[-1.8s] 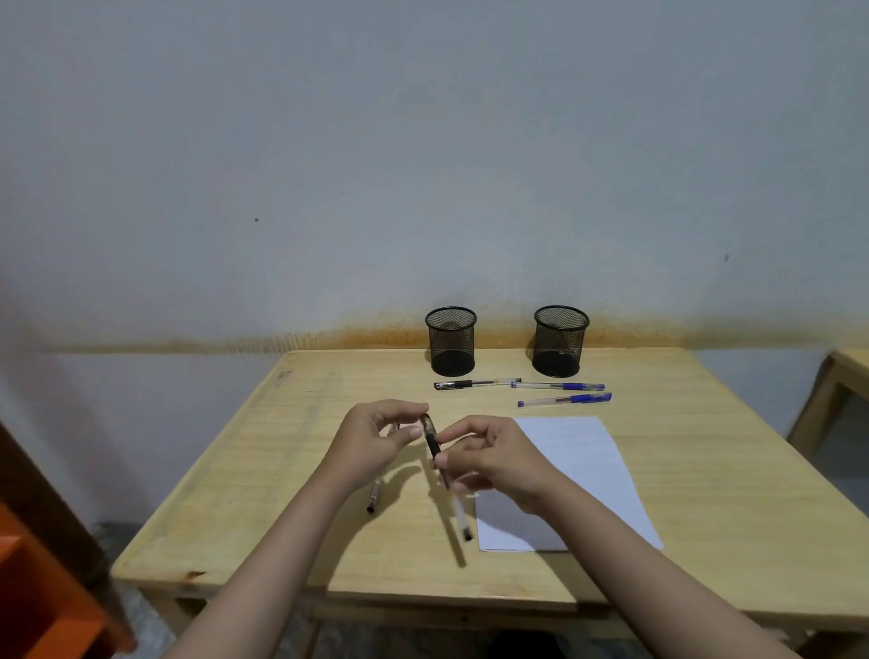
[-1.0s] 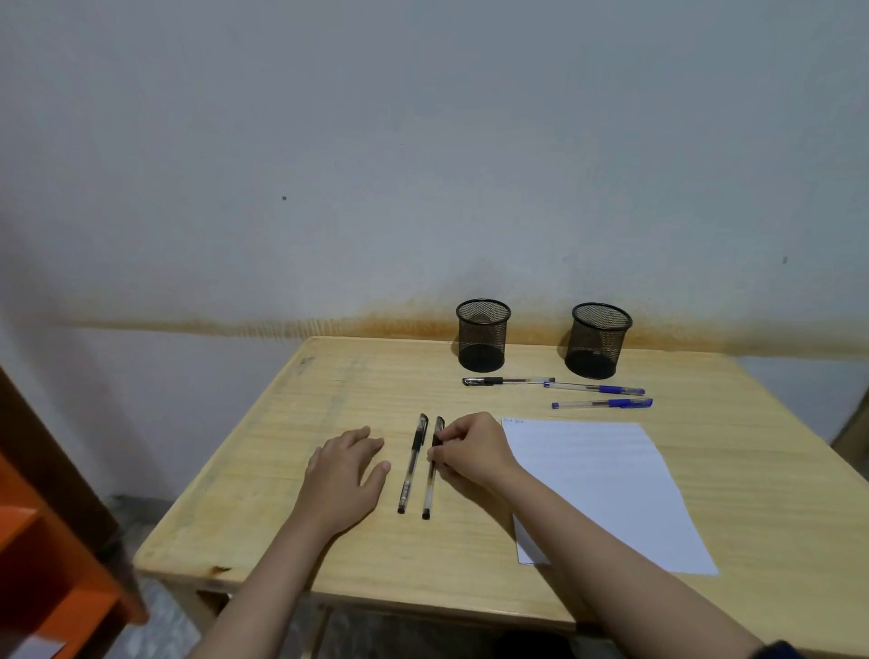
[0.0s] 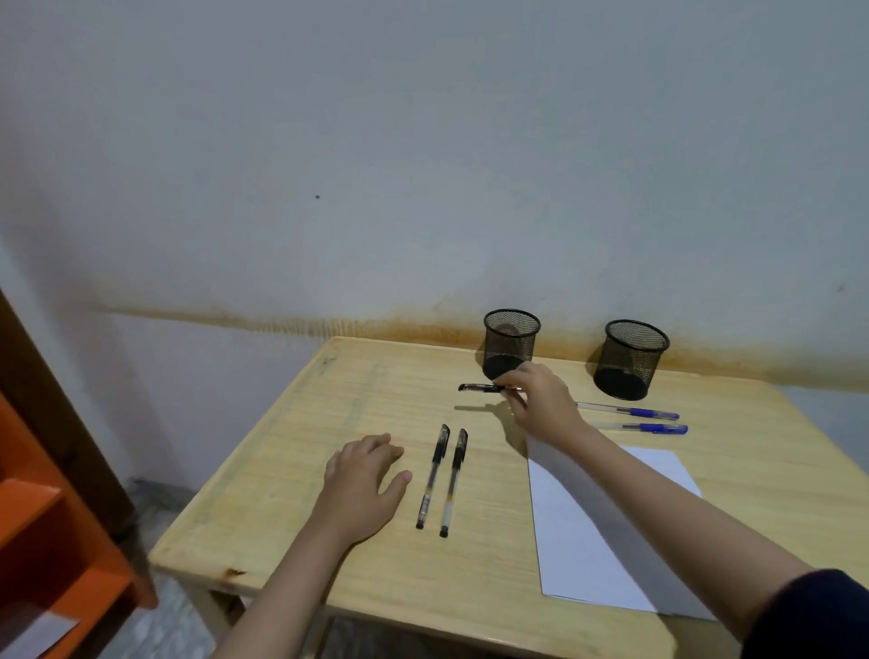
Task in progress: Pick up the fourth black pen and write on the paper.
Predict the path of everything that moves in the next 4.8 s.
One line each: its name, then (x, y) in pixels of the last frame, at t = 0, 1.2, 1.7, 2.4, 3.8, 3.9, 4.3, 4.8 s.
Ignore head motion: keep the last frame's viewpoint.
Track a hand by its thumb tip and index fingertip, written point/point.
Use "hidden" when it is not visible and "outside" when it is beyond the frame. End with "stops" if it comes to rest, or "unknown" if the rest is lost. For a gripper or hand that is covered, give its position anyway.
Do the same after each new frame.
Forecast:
black gel pen: (506, 390) (596, 460) (569, 469) (608, 466) (608, 418) stops
black pen cap: (470, 387) (528, 466) (495, 468) (392, 473) stops
left hand: (408, 466)/(404, 443) (516, 476)/(526, 457) (475, 473)/(488, 459) (388, 469)/(394, 456) (561, 486)/(549, 438) stops
right hand: (506, 391)/(494, 383) (568, 450)/(559, 453) (558, 452)/(550, 459) (585, 454)/(581, 456) (571, 417)/(580, 423) stops

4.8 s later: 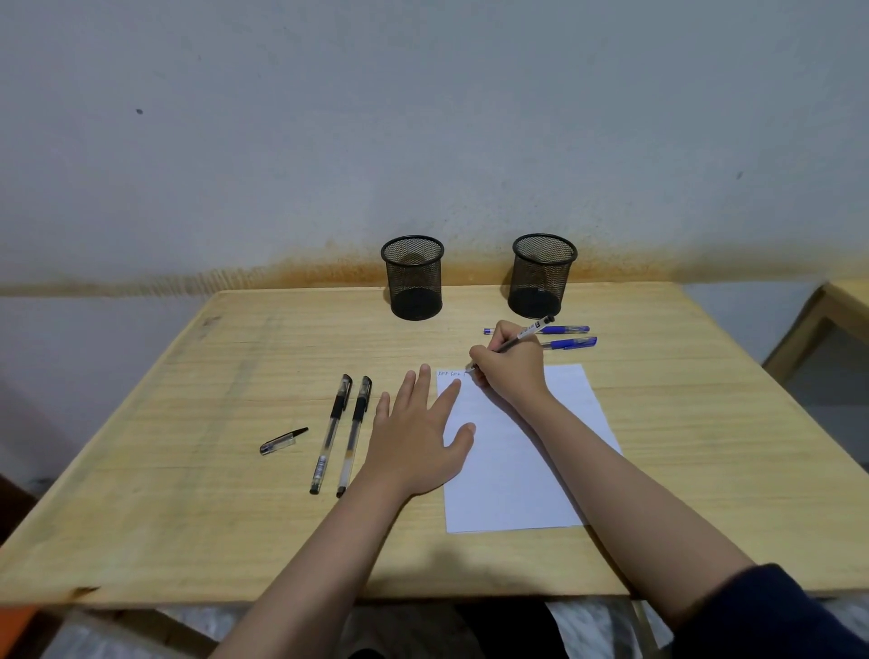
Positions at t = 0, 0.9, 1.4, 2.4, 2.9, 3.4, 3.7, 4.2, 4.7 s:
black gel pen: (512, 342) (518, 341) (534, 340) (450, 422) (447, 436) (468, 438) (481, 442) (410, 494) (373, 434)
black pen cap: (282, 440) (282, 440) (282, 440) (284, 440) (360, 417) (394, 426) (400, 422) (373, 422) (378, 387)
left hand: (468, 420)/(456, 372) (468, 420)/(456, 373) (467, 421)/(455, 375) (278, 448)/(281, 430) (344, 428)/(356, 408) (372, 433)/(386, 413) (378, 424)/(398, 410) (356, 420)/(368, 396) (298, 445)/(292, 409)
right hand: (477, 352)/(489, 354) (485, 352)/(498, 354) (495, 339)/(505, 347) (410, 421)/(405, 413) (409, 429)/(399, 421) (425, 431)/(422, 427) (426, 435)/(433, 435) (389, 464)/(381, 439) (367, 410)/(374, 400)

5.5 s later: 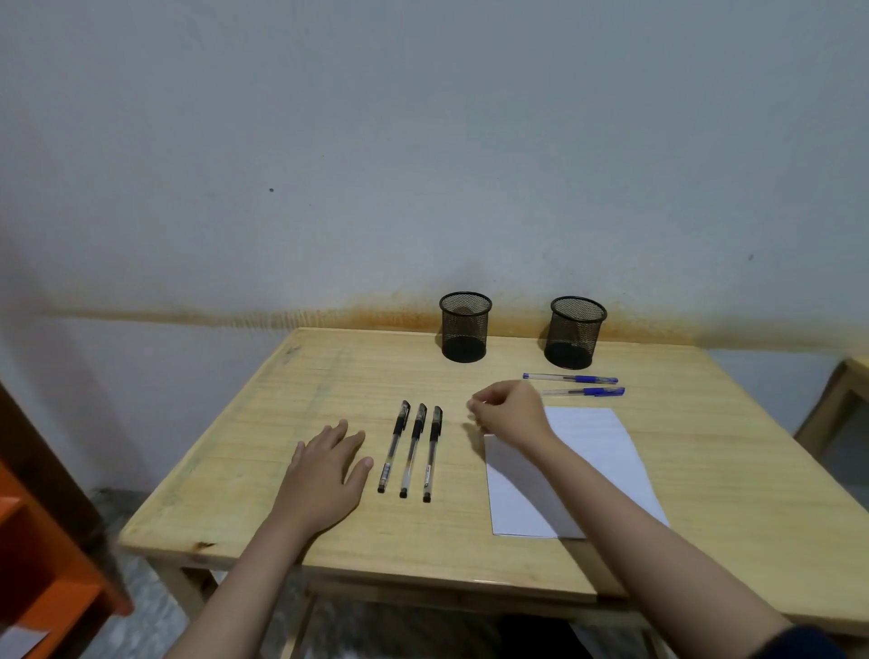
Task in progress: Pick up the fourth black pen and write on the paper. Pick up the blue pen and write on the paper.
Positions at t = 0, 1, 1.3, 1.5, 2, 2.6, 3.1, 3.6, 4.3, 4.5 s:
blue gel pen: (580, 391) (566, 356) (575, 377) (573, 405) (567, 412) (608, 401) (602, 404) (609, 385) (568, 382) (567, 383)
blue pen cap: (614, 391) (550, 401) (527, 405) (516, 432) (531, 442) (381, 432) (371, 446) (363, 450) stops
left hand: (368, 453)/(363, 424) (371, 456)/(363, 430) (463, 426)/(451, 396) (537, 442)/(531, 413) (542, 447)/(544, 444) (384, 427)/(384, 427) (370, 434)/(352, 424) (530, 444)/(508, 411) (532, 448)/(518, 406) (531, 449)/(518, 407)
right hand: (470, 402)/(472, 405) (571, 368)/(568, 360) (558, 386)/(556, 377) (551, 411)/(549, 407) (543, 411)/(543, 429) (583, 398)/(577, 415) (578, 402)/(573, 420) (570, 376)/(569, 385) (537, 388)/(549, 391) (538, 390)/(550, 393)

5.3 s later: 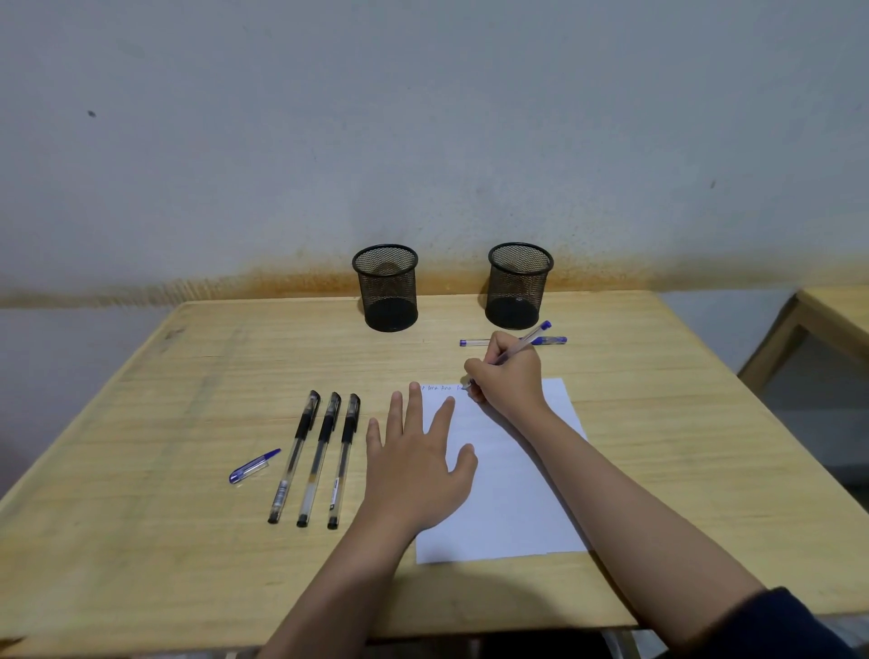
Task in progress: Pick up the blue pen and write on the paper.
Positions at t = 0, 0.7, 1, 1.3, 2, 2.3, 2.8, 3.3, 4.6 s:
blue gel pen: (509, 353) (519, 350) (530, 350) (513, 347) (442, 466) (468, 466) (508, 461) (536, 506) (624, 447)
blue pen cap: (253, 466) (253, 466) (253, 466) (253, 466) (304, 444) (367, 440) (421, 447) (469, 439) hidden
left hand: (467, 439)/(450, 389) (466, 439)/(449, 389) (467, 438)/(441, 383) (366, 427)/(363, 400) (299, 456)/(305, 427) (356, 452)/(366, 428) (410, 452)/(428, 437) (467, 443)/(474, 417) (476, 462)/(449, 408)
right hand: (475, 366)/(487, 367) (485, 363)/(501, 365) (488, 340)/(504, 352) (471, 332)/(484, 347) (407, 435)/(398, 442) (428, 436)/(418, 444) (455, 443)/(463, 448) (511, 479)/(505, 470) (549, 352)/(548, 342)

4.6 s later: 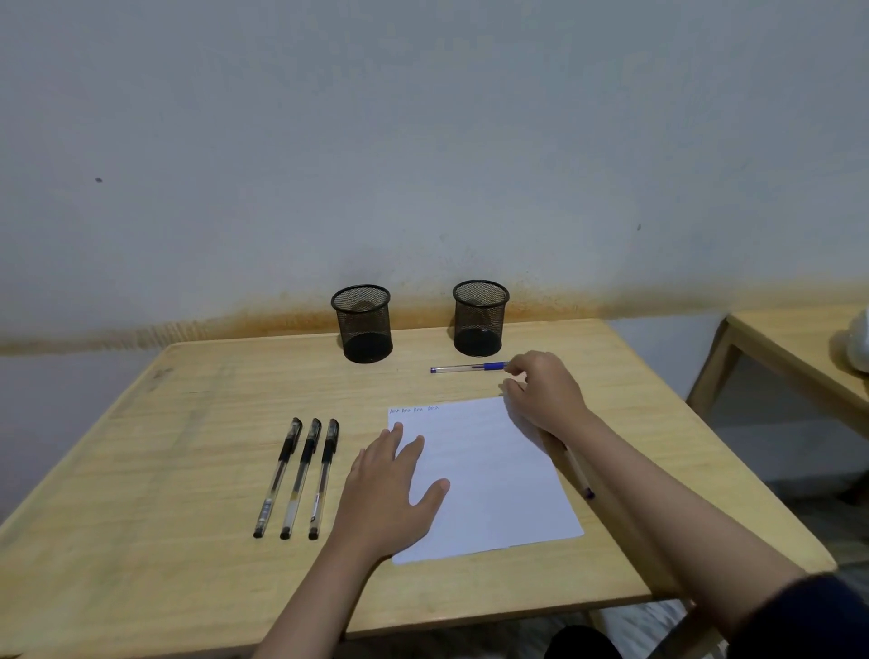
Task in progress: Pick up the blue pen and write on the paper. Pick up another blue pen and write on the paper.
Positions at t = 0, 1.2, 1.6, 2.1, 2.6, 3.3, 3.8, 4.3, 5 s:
blue gel pen: (477, 367) (495, 429) (488, 405) (452, 383) (501, 358) (519, 377) (492, 378) stops
blue pen cap: (511, 365) (439, 448) (451, 443) (423, 423) (368, 466) (361, 480) stops
left hand: (443, 473)/(419, 427) (449, 466)/(442, 424) (450, 455)/(454, 435) (422, 434)/(429, 420) (358, 473)/(365, 485) (437, 465)/(431, 423) (465, 480)/(453, 428) stops
right hand: (508, 375)/(507, 366) (457, 440)/(463, 438) (467, 404)/(464, 426) (431, 383)/(422, 402) (486, 356)/(473, 367) (483, 372)/(484, 382) (449, 380)/(467, 385) (456, 388)/(463, 390) (458, 389)/(466, 392)

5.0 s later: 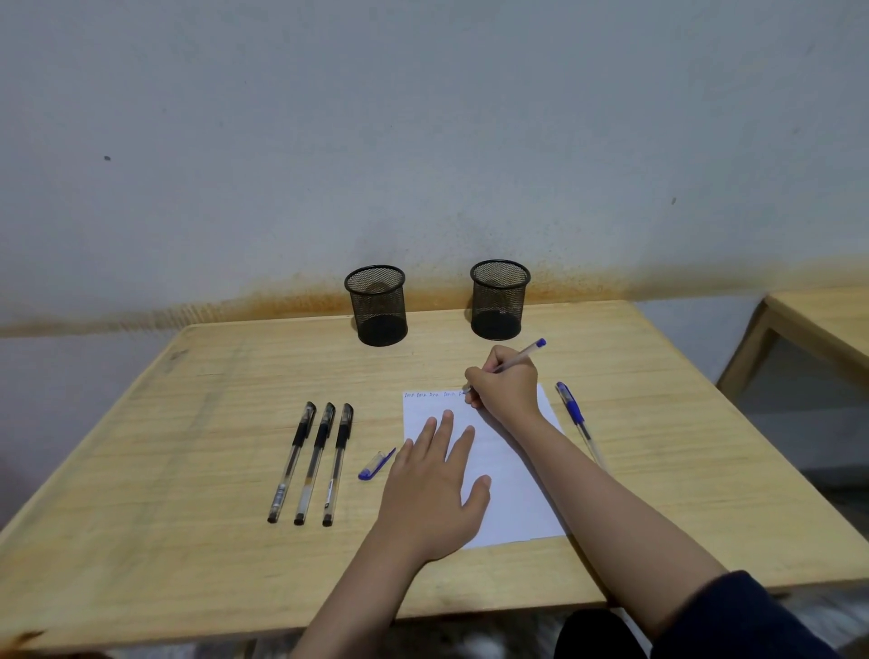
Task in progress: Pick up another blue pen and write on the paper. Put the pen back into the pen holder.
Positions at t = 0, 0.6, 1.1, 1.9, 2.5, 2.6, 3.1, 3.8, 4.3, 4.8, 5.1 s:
black gel pen: (315, 463) (315, 463) (315, 463) (315, 463) (315, 463) (315, 463) (315, 463) (315, 463) (315, 463) (339, 454) (335, 456)
black gel pen: (292, 462) (292, 462) (292, 462) (292, 462) (292, 462) (292, 462) (292, 462) (292, 462) (292, 462) (328, 462) (324, 467)
blue gel pen: (505, 365) (509, 365) (527, 363) (477, 385) (498, 423) (498, 432) (511, 472) (617, 438) (610, 439) stops
black pen cap: (346, 416) (346, 416) (346, 416) (346, 416) (346, 416) (346, 416) (346, 416) (346, 416) (346, 416) (373, 417) (366, 418)
blue pen cap: (376, 465) (376, 465) (376, 465) (381, 433) (423, 447) (421, 456) (445, 439) (593, 399) (585, 398) (575, 397) (574, 402)
left hand: (483, 469)/(472, 414) (483, 469)/(472, 414) (486, 471)/(470, 416) (383, 435)/(392, 421) (426, 459)/(434, 442) (424, 465)/(435, 451) (433, 441)/(445, 431) (354, 441)/(306, 412) (356, 436)/(307, 419) (355, 446)/(343, 448) (348, 446)/(341, 441)
right hand: (476, 374)/(483, 378) (481, 374)/(490, 378) (483, 357)/(498, 365) (447, 384)/(440, 389) (450, 429)/(450, 437) (451, 440)/(449, 446) (484, 436)/(453, 441) (606, 421)/(601, 418) (573, 405)/(597, 407) (568, 417)/(584, 416) (572, 427)/(584, 415)

